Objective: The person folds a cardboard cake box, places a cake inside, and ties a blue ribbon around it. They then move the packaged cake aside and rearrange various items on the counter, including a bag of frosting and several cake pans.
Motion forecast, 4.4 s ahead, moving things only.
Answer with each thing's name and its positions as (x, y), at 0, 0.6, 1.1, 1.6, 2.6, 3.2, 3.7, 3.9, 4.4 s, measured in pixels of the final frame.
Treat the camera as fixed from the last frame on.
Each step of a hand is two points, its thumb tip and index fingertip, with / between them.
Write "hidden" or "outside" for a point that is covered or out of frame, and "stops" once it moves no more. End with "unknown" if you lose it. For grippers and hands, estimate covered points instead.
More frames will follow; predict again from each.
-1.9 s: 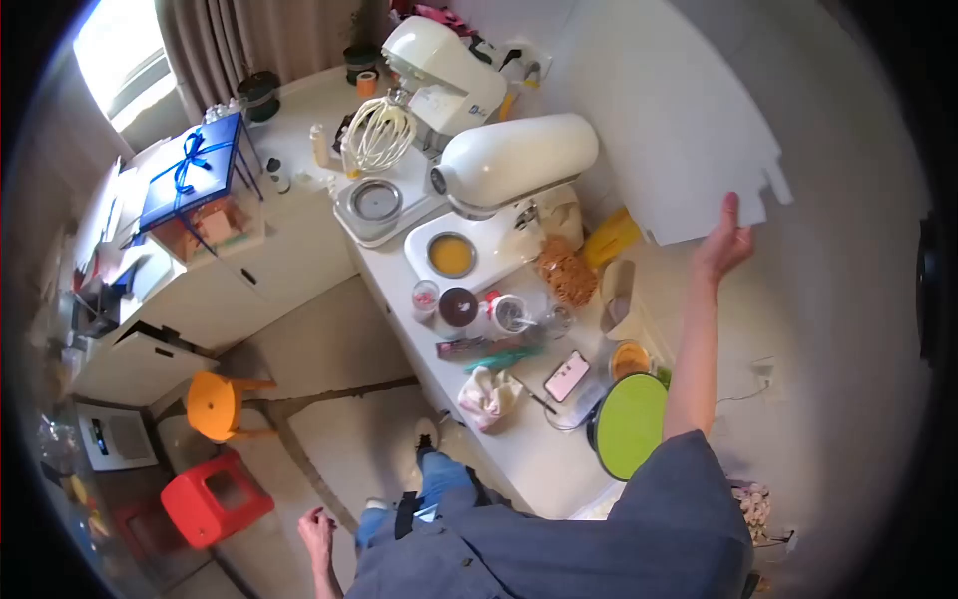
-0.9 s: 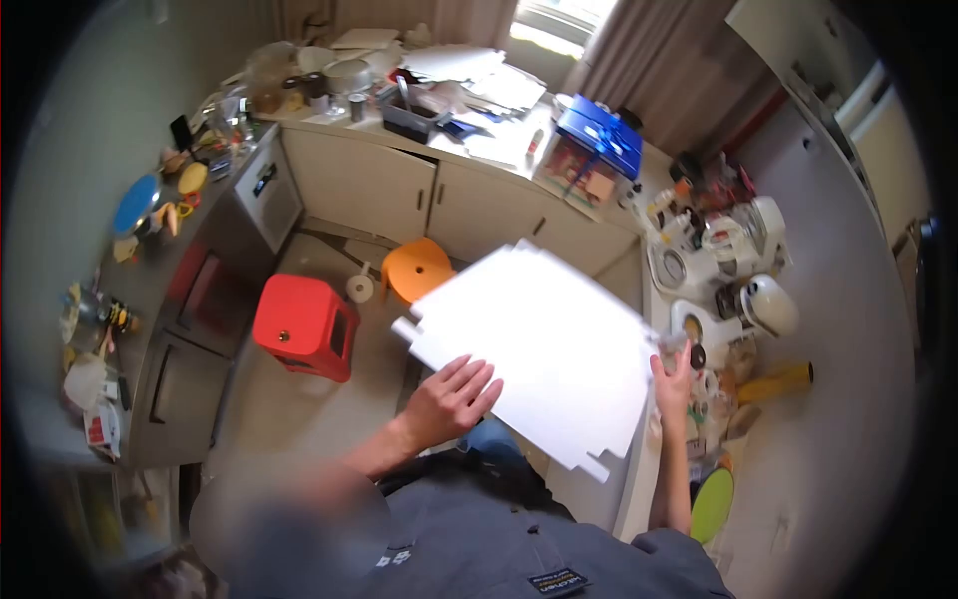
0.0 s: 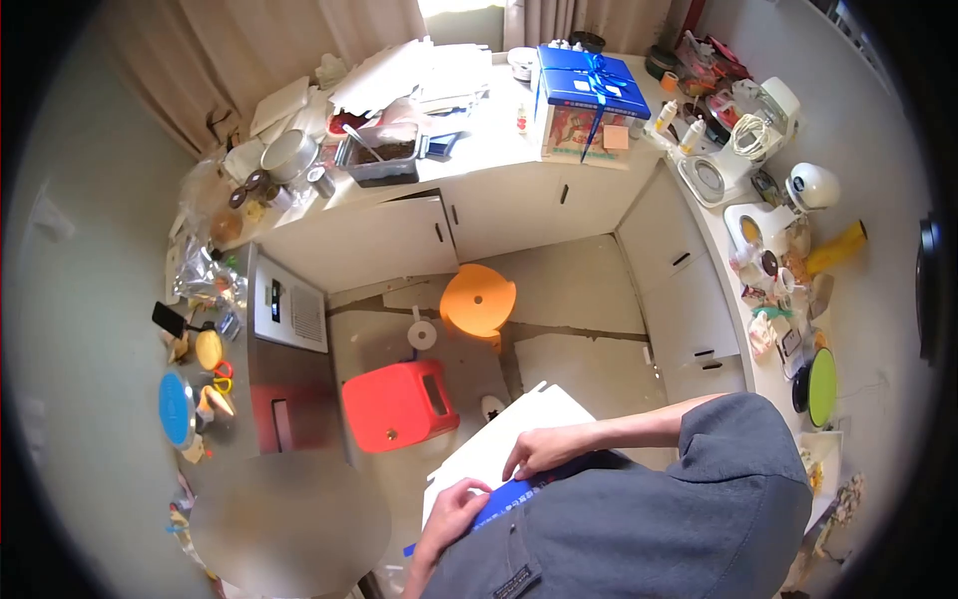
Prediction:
blue and white cardboard cake box lid: (501, 454) (473, 525) (480, 579) (554, 598) (659, 572) (703, 539) (700, 552) (673, 561) (675, 585)
left hand: (489, 498)/(493, 493) (455, 566)/(458, 563) outside/(461, 596) outside (625, 572)/(633, 567) (682, 546)/(697, 531) (667, 530)/(675, 525) (643, 553)/(652, 550) (646, 581)/(643, 578)
right hand: (516, 475)/(506, 477) (489, 562)/(490, 558) outside outside (676, 598)/(679, 586) (722, 553)/(731, 541) (722, 567)/(725, 563) (699, 570)/(701, 564) outside/(689, 595)

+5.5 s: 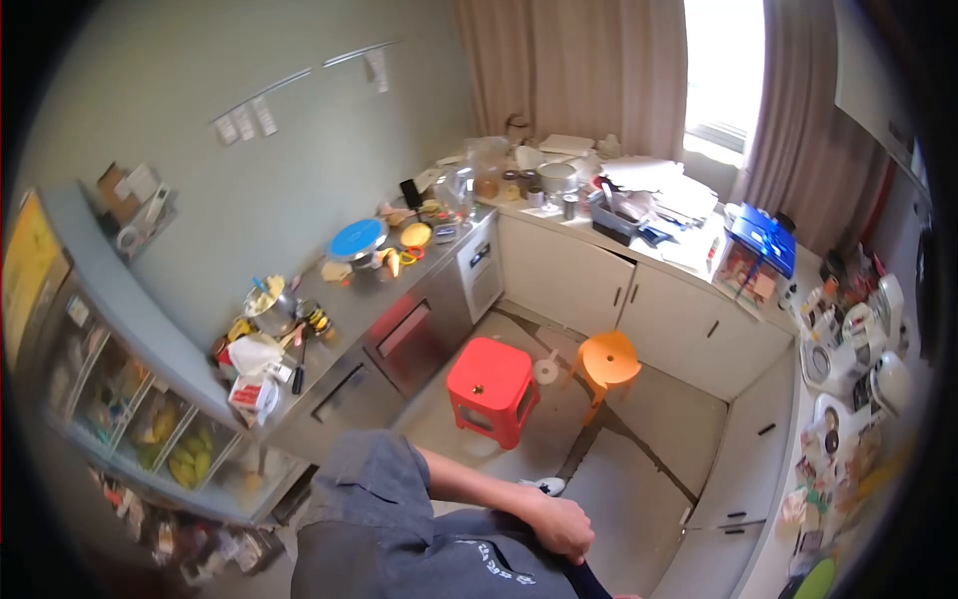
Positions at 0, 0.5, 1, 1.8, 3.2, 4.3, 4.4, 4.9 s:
blue and white cardboard cake box lid: hidden (545, 508) (563, 491) (541, 489) (594, 533) outside (603, 593) outside

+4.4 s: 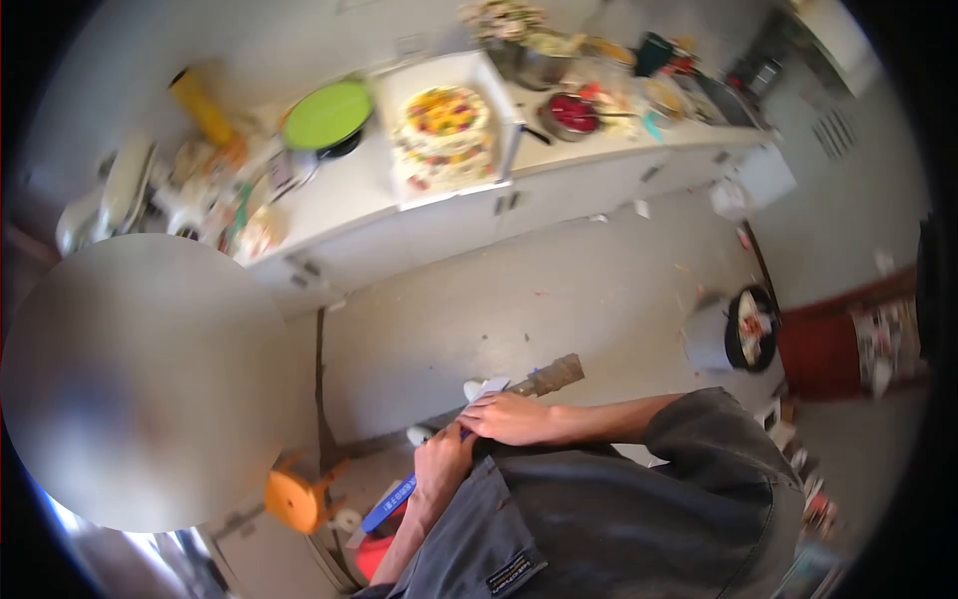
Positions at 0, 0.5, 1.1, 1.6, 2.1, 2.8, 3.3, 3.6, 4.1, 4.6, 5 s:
blue and white cardboard cake box lid: (442, 449) (459, 442) (451, 470) (483, 465) (487, 449) (497, 457) (493, 455) (503, 457) (485, 459) (474, 450) (418, 466)
left hand: (469, 437)/(457, 434) (399, 475)/(404, 441) (352, 465)/(355, 447) (368, 478)/(367, 485) (415, 494)/(419, 477) (422, 499)/(424, 489) (437, 497)/(439, 488) (438, 488)/(435, 483) (393, 504)/(384, 500) (391, 507)/(380, 494) (408, 480)/(400, 470)
right hand: (478, 429)/(458, 418) (530, 415)/(537, 398) (449, 476)/(457, 470) (508, 483)/(496, 479) (512, 481)/(506, 474) (506, 510)/(526, 500) (484, 498)/(496, 490) (482, 493)/(496, 487) (496, 499)/(504, 496) (489, 488)/(489, 483) (454, 452)/(456, 448)

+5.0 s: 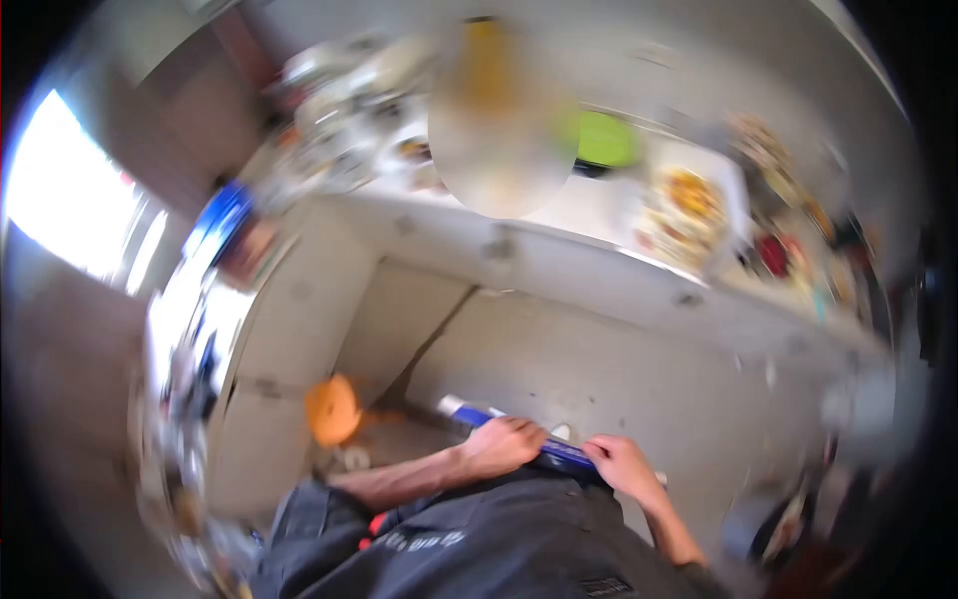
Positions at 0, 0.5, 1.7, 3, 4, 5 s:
blue and white cardboard cake box lid: (546, 446) (464, 453) (519, 447) (497, 463) (494, 437) (511, 442)
left hand: (530, 453)/(532, 440) (522, 444)/(523, 427) (455, 467)/(441, 470) (448, 482)/(451, 478) (515, 478)/(520, 476) (541, 477)/(530, 474)
right hand: (586, 451)/(584, 450) (542, 438)/(522, 427) (626, 437)/(621, 435) (594, 463)/(584, 459) (555, 469)/(542, 465) (566, 465)/(571, 464)

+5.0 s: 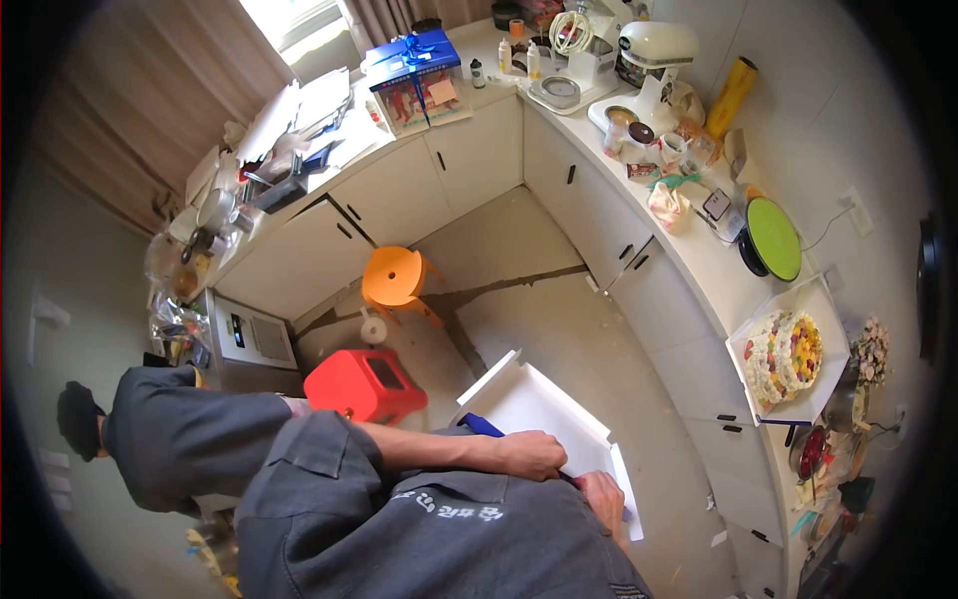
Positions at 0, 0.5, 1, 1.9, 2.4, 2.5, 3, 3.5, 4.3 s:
blue and white cardboard cake box lid: (551, 431) (552, 434) (549, 436) (545, 449) (524, 439) (525, 438) (527, 440) (530, 433) (558, 387)
left hand: (550, 479)/(542, 469) (519, 462)/(508, 450) (503, 450)/(493, 442) (523, 459)/(526, 449) (505, 460)/(506, 449) (503, 458)/(502, 448) (495, 454)/(505, 435) (469, 444)/(468, 427) (530, 394)/(541, 378)
right hand: (575, 484)/(580, 487) (579, 486)/(590, 498) (581, 482)/(585, 494) (580, 474)/(584, 479) (582, 493)/(576, 477) (581, 491)/(575, 475) (585, 494)/(577, 474) (590, 496)/(581, 475) (614, 449)/(605, 433)

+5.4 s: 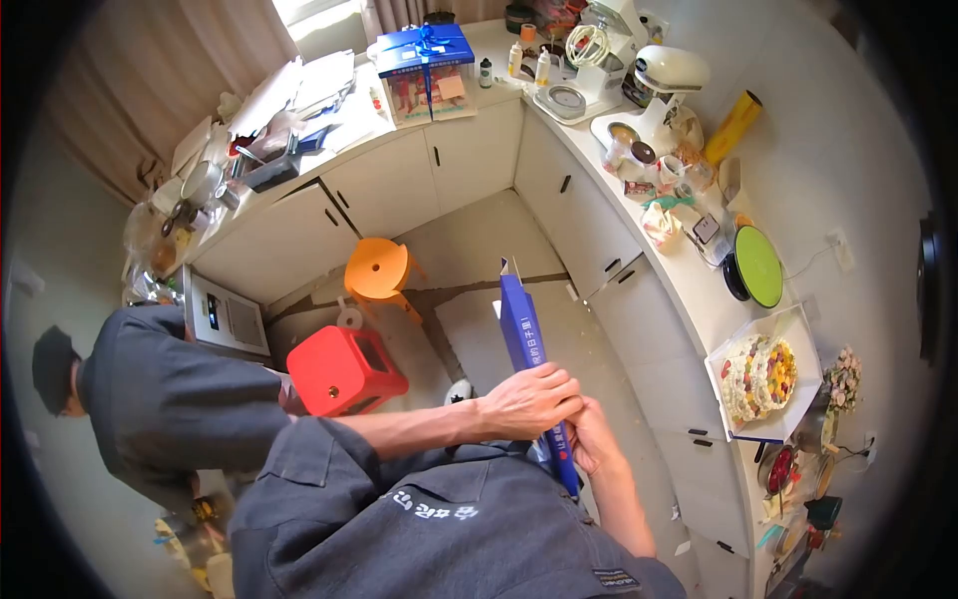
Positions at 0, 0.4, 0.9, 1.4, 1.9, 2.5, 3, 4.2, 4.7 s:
blue and white cardboard cake box lid: (531, 367) (543, 377) (564, 447) (550, 481) (570, 474) (566, 454) (586, 451) (557, 455) (538, 446)
left hand: (561, 416)/(572, 405) (482, 347)/(487, 345) (500, 407)/(491, 400) (502, 437)/(498, 416) (500, 382)/(502, 391) (504, 371)/(511, 368) (484, 422)/(505, 430) (506, 465)/(483, 465) (486, 469)/(466, 472)
right hand: (559, 402)/(552, 400) (662, 439)/(665, 428) (619, 482)/(629, 467) (579, 542)/(586, 539) (581, 563)/(589, 547) (586, 541)/(590, 531) (584, 548)/(587, 531) (592, 517)/(588, 518) (599, 503)/(601, 498)

